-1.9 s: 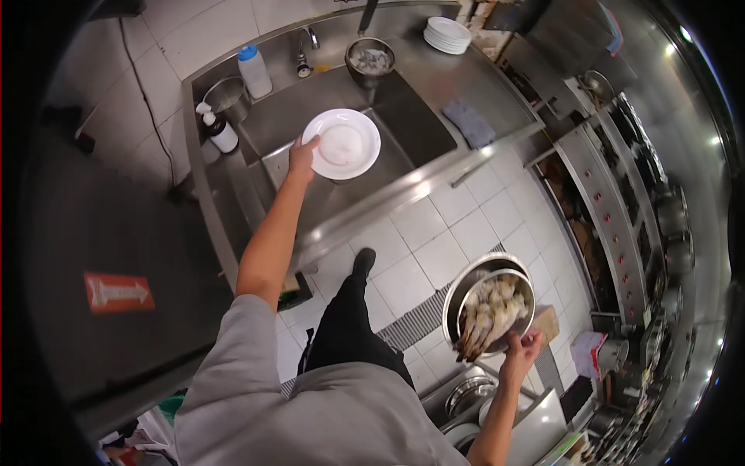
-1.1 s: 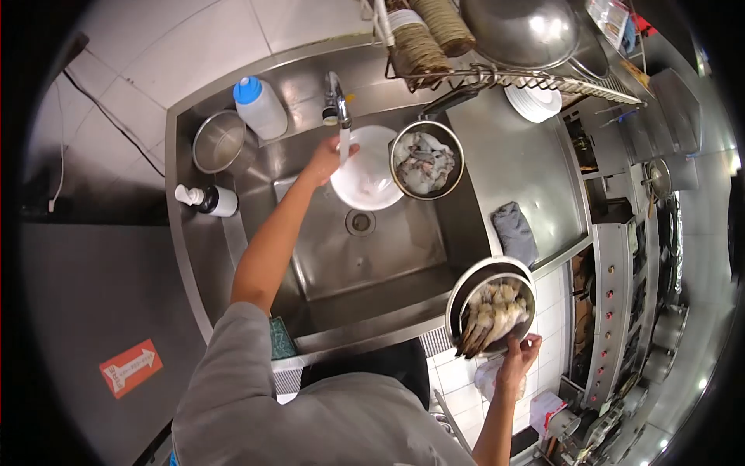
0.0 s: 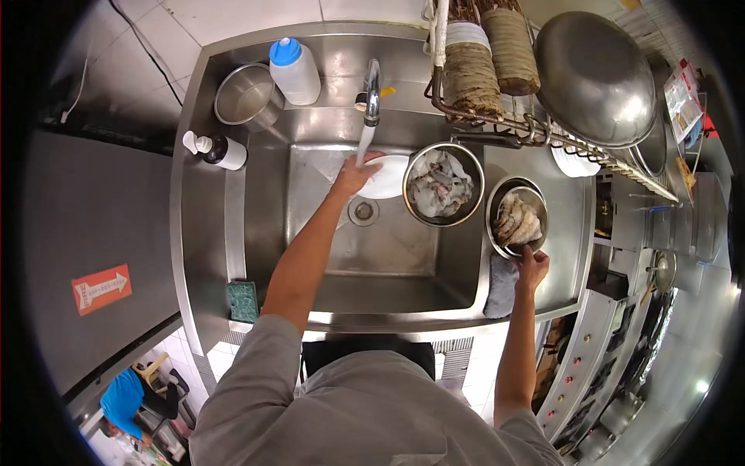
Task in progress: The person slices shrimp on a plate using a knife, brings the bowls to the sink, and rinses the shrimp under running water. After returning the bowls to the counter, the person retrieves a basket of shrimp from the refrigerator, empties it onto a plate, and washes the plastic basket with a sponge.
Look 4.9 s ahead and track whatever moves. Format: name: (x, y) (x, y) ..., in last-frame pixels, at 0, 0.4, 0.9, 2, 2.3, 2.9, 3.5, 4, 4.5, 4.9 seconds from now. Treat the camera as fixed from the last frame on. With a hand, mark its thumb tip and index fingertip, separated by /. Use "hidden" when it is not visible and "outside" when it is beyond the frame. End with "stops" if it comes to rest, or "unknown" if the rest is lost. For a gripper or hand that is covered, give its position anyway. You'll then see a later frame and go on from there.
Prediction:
white plate: (384, 177) (381, 193) (369, 260) (269, 239) (259, 240) (364, 193) (290, 233) (258, 259) (258, 244) (258, 226)
steel bowl of tail-on shrimp: (519, 218) (519, 222) (522, 227) (351, 199) (350, 199) stops
wide steel bowl: (516, 216) (515, 218) (517, 221) (517, 221) (517, 221) (517, 221) (370, 195) (365, 185) (370, 201) (351, 207)
left hand: (380, 162)/(377, 154) (377, 170)/(375, 162) (346, 264)/(361, 255) (268, 266)/(272, 252) (259, 271)/(262, 260) (348, 174)/(348, 168) (284, 222)/(281, 210) (251, 256)/(247, 247) (247, 238)/(242, 229) (241, 218)/(236, 207)
right hand: (528, 241)/(535, 247) (525, 246)/(532, 252) (542, 246)/(547, 248) (366, 206)/(375, 198) (365, 197)/(374, 192) (519, 248)/(505, 254) (393, 215)/(399, 207) (394, 185)/(403, 177) (386, 213)/(382, 199) (385, 205)/(392, 193)

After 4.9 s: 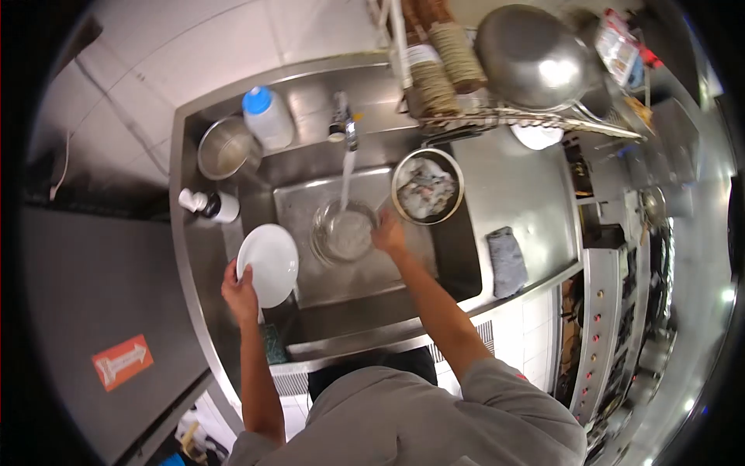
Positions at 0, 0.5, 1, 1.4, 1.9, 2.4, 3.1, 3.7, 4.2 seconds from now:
white plate: (268, 266) (346, 193) (356, 209) (347, 258) (487, 222) (501, 203) stops
wide steel bowl: (346, 232) (492, 278) (669, 200) (610, 220) (589, 266) (569, 267) (531, 265) (529, 272) (527, 282)
small steel bowl: (532, 58) (532, 58) (532, 58) (532, 58) (532, 58) (532, 58) (532, 58) (532, 58) (497, 278)
left hand: (247, 264)/(240, 255) (329, 179)/(324, 169) (339, 207)/(345, 195) (332, 274)/(344, 257) (470, 213)/(465, 206) (497, 193)/(475, 180) (413, 261)/(414, 254) (461, 280)/(463, 270) (388, 333)/(387, 310)
right hand: (376, 223)/(380, 210) (516, 306)/(517, 311) (658, 240)/(664, 239) (618, 258)/(621, 254) (591, 297)/(598, 290) (576, 294)/(580, 288) (546, 277)/(539, 286) (563, 97)/(545, 102) (539, 312)/(534, 311)

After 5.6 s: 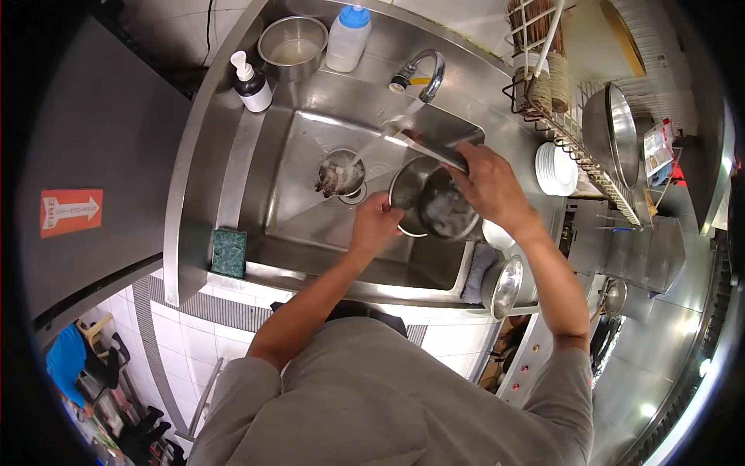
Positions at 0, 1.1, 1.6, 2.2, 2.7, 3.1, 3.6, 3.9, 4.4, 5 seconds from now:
wide steel bowl: (504, 288) (504, 288) (504, 288) (504, 288) (504, 288) (504, 288) (504, 288) (504, 288) (496, 294) (539, 294)
mesh strainer with black handle: (448, 203) (451, 239) (481, 256) (264, 195) (335, 142) outside (444, 0) stops
pile of peeled shrimp: (448, 211) hidden (403, 227) (192, 309) (236, 261) (260, 259) (275, 252) (341, 240) (495, 171) (504, 169)
small steel bowl: (419, 196) (429, 236) (403, 228) (191, 311) (236, 263) (260, 262) (277, 256) (343, 244) (495, 171) (503, 169)
left hand: (397, 210)/(392, 212) (415, 236)/(416, 233) (379, 234)/(383, 227) (188, 347)/(178, 323) (216, 296)/(213, 270) (235, 293)/(232, 268) (246, 287)/(246, 262) (306, 264)/(309, 239) (479, 177)/(481, 170) (554, 216)/(565, 210)
right hand: (455, 169)/(460, 149) (403, 190)/(421, 188) (462, 175)/(475, 177) (282, 154)/(282, 165) (397, 73)/(386, 70) outside (448, 203)/(465, 183) (546, 288)/(552, 288) (508, 317)/(510, 318) (557, 318)/(561, 314)

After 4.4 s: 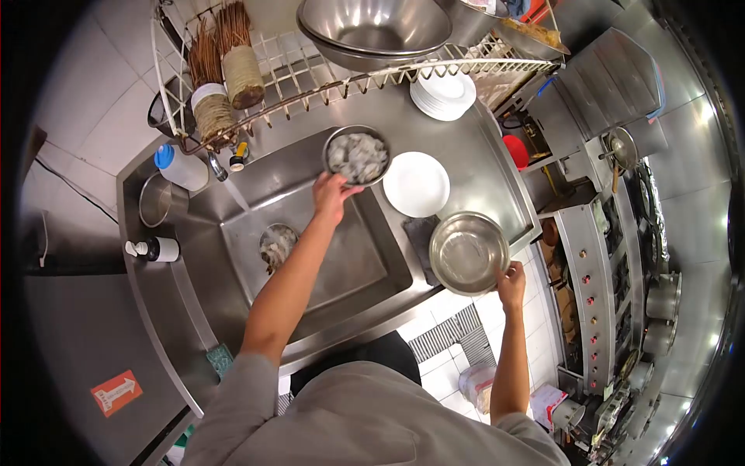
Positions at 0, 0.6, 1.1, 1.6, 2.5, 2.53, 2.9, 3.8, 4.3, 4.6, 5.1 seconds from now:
steel bowl of tail-on shrimp: (278, 246) (278, 246) (278, 246) (278, 246) (278, 246) (278, 246) (278, 246) (276, 244) (276, 230) (278, 216) (290, 213)
wide steel bowl: (469, 253) (495, 229) (538, 39) (546, 58) hidden hidden hidden hidden hidden hidden hidden
pile of peeled shrimp: (356, 156) (378, 140) stops
small steel bowl: (356, 156) (378, 140) stops
stack of large steel mixing bowls: (374, 26) (374, 26) (354, 19) (333, 3) (378, 11) (377, 14) (373, 28) stops
left hand: (345, 174)/(343, 167) (375, 168)/(374, 154) (341, 72)/(345, 51) (297, 71)/(293, 46) (370, 26)/(390, 1) (359, 34)/(380, 6) (253, 264)/(252, 252) (282, 255)/(281, 249) (280, 253)/(270, 236) (271, 242)/(259, 211) (269, 250)/(252, 212)
right hand: (496, 267)/(501, 265) (535, 239)/(539, 231) (584, 61)/(578, 63) (599, 67)/(590, 65) (498, 43)/(500, 28) (502, 55)/(503, 41) (372, 235)/(366, 228) (261, 225)/(261, 220) (271, 234)/(285, 210) (278, 217)/(301, 195) (280, 209)/(306, 180)

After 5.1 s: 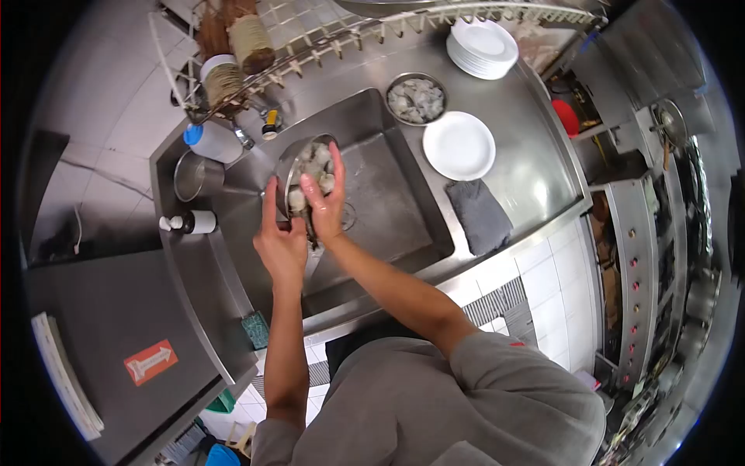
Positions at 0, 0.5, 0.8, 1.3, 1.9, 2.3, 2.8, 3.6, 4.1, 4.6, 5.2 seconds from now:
steel bowl of tail-on shrimp: (311, 177) (280, 174) (290, 173) (287, 188) (289, 182) (292, 213) (292, 201) (278, 190) (267, 191) stops
left hand: (294, 217)/(274, 179) (271, 197)/(250, 179) (280, 198)/(258, 176) (284, 220)/(258, 205) (282, 208)/(278, 200) (290, 238)/(281, 227) (285, 235)/(261, 215) (266, 250)/(254, 210) (261, 251)/(254, 209) (262, 252)/(260, 215) unknown
right hand: (304, 174)/(333, 143) (278, 155)/(288, 145) (297, 154)/(302, 142) (285, 174)/(292, 151) (264, 180)/(264, 178) (299, 137)/(306, 131) (268, 209)/(288, 174) (269, 204)/(301, 152) (267, 204)/(292, 153) (264, 207)/(288, 157) (265, 210)/(288, 160)

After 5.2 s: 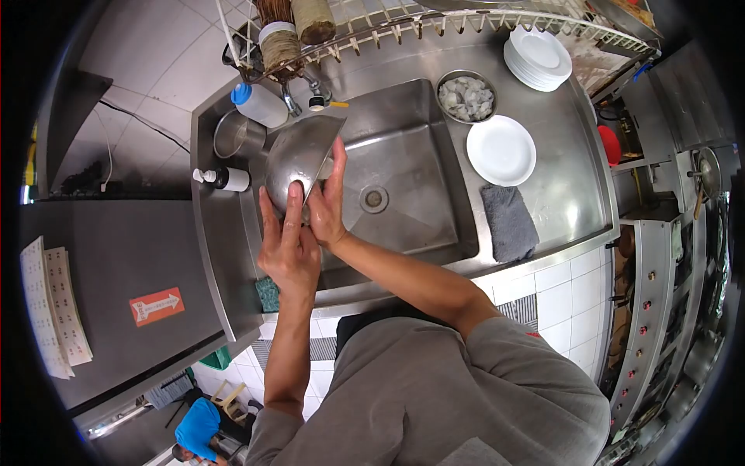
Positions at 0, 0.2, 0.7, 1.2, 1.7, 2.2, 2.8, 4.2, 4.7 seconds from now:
white plate: (501, 150) (501, 150) (501, 150) (501, 150) (501, 150) (501, 150) (501, 150) (501, 150) (435, 169)
steel bowl of tail-on shrimp: (303, 162) (303, 160) (306, 155) (314, 152) (322, 147) (317, 145) (385, 158) (492, 153) (440, 194)
right hand: (303, 177)/(333, 133) (303, 174)/(332, 130) (306, 169)/(334, 126) (315, 167)/(347, 120) (321, 162)/(356, 116) (316, 161)/(349, 115) (360, 169)/(399, 121) (522, 160)/(525, 151) (477, 187)/(474, 157)

